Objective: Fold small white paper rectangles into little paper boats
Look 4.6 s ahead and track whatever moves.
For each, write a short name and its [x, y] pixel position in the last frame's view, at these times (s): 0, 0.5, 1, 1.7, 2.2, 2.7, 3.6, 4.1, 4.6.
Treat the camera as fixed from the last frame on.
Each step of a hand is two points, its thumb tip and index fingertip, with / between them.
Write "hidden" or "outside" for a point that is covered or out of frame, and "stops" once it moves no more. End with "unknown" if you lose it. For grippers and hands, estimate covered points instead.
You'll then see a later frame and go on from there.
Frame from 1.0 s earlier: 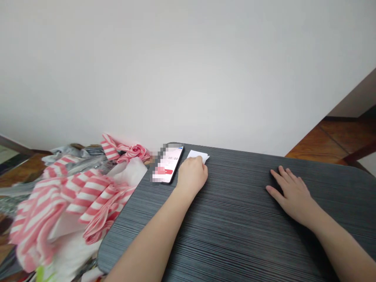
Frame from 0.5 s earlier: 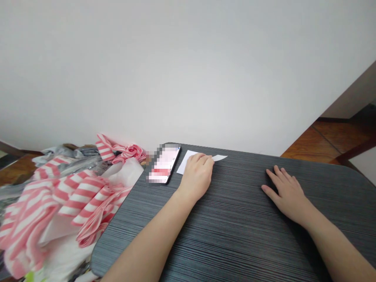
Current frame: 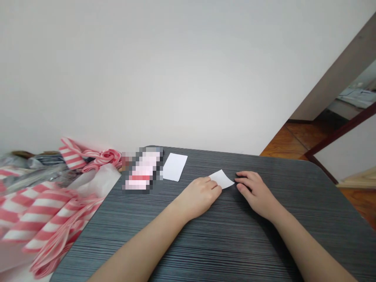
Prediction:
small white paper sheet: [220, 180] [226, 179] [226, 190] [228, 192] [227, 188] [228, 185] [227, 183] [229, 181] [234, 196]
left hand: [217, 194]/[216, 195] [226, 193]/[220, 186] [221, 184]/[222, 187] [218, 183]/[225, 184] [221, 184]/[221, 175] [221, 184]/[221, 171] [221, 183]/[220, 179] [221, 181]/[221, 182] [228, 191]/[225, 203]
right hand: [238, 185]/[234, 182] [239, 181]/[238, 185] [240, 181]/[238, 184] [239, 185]/[231, 182] [241, 184]/[231, 176] [237, 185]/[230, 179] [236, 186]/[231, 176] [236, 183]/[232, 175] [233, 192]/[228, 185]

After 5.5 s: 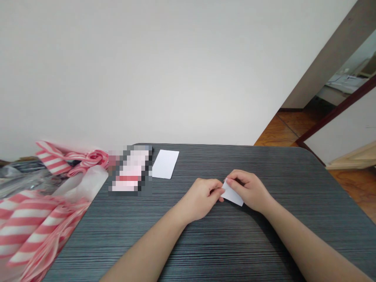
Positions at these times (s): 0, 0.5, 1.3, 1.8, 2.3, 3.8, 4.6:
small white paper sheet: [232, 194] [233, 195] [231, 193] [230, 197] [226, 193] [223, 190] [223, 197]
left hand: [224, 190]/[223, 202] [224, 190]/[223, 201] [223, 189]/[223, 198] [222, 184]/[223, 190] [219, 182]/[218, 188] [217, 180]/[215, 187] [221, 186]/[222, 193]
right hand: [228, 181]/[226, 187] [228, 181]/[226, 186] [228, 181]/[228, 189] [226, 186]/[226, 194] [227, 185]/[227, 192] [230, 182]/[231, 188] [227, 188]/[227, 193]

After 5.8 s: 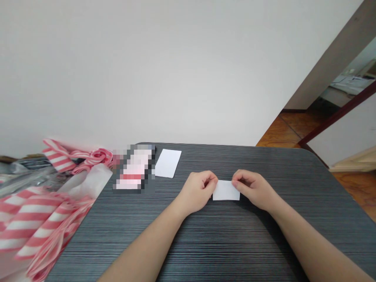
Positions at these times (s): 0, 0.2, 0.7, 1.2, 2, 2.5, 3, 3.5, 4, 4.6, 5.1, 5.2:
small white paper sheet: [226, 190] [229, 193] [226, 190] [226, 201] [225, 181] [225, 185] [224, 183] [225, 181] [224, 180] [224, 179] [225, 181] [226, 181]
left hand: [216, 181]/[217, 190] [219, 182]/[219, 191] [216, 180]/[215, 188] [223, 187]/[223, 195] [219, 178]/[217, 182] [219, 178]/[222, 178] [221, 180]/[222, 178] [221, 179]/[221, 181] [219, 178]/[221, 180] [219, 178]/[220, 181] [220, 179]/[220, 188] [221, 180]/[221, 188]
right hand: [233, 182]/[234, 187] [232, 184]/[231, 189] [234, 180]/[236, 187] [231, 186]/[233, 192] [231, 181]/[230, 184] [232, 181]/[227, 179] [231, 183]/[229, 182] [231, 182]/[230, 173] [230, 183]/[226, 176] [231, 181]/[226, 174] [230, 184]/[226, 177] [231, 183]/[226, 177]

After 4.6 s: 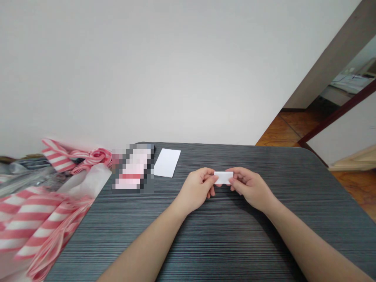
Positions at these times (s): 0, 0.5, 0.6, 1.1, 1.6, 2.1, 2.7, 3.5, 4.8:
small white paper sheet: [223, 178] [224, 179] [226, 180] [227, 185] [228, 191] [230, 193] [231, 193] [231, 195] [225, 186]
left hand: [218, 177]/[219, 180] [220, 178]/[219, 187] [220, 179]/[220, 187] [223, 183]/[223, 193] [225, 186]/[224, 198] [225, 188]/[224, 198] [226, 188]/[224, 197] [227, 189]/[223, 199] [222, 184]/[219, 189]
right hand: [230, 180]/[225, 173] [229, 183]/[225, 176] [230, 182]/[225, 176] [228, 182]/[223, 181] [226, 186]/[224, 188] [227, 184]/[227, 188] [228, 184]/[228, 188] [227, 184]/[227, 189] [232, 182]/[232, 187]

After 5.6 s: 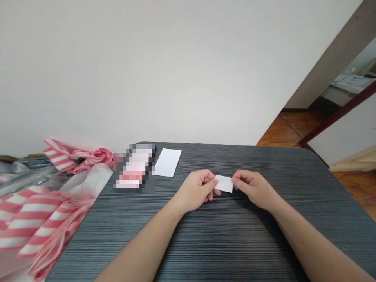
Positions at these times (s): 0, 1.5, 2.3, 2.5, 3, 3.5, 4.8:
small white paper sheet: [224, 184] [226, 193] [225, 190] [225, 190] [223, 188] [224, 192] [229, 184]
left hand: [220, 182]/[216, 187] [222, 184]/[221, 199] [220, 183]/[220, 195] [222, 183]/[223, 194] [221, 181]/[221, 193] [222, 183]/[223, 194] [221, 185]/[228, 181]

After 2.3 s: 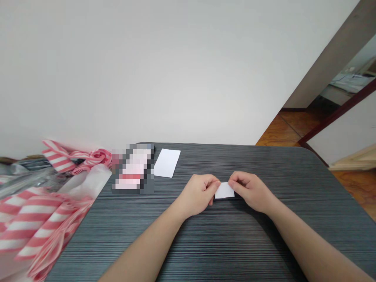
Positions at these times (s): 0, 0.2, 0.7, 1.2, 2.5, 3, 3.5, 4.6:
small white paper sheet: [224, 190] [224, 190] [223, 188] [223, 192] [228, 184] stops
left hand: [219, 183]/[220, 195] [221, 183]/[222, 194] [220, 181]/[220, 193] [222, 183]/[223, 194] [220, 185]/[228, 181] [221, 183]/[226, 182] [223, 183]/[228, 183] [221, 181]/[224, 181]
right hand: [230, 183]/[232, 190] [230, 183]/[232, 190] [229, 183]/[234, 191] [228, 185]/[233, 193] [233, 179]/[237, 187] [232, 179]/[236, 188] [226, 195]/[228, 189] [227, 184]/[224, 179]

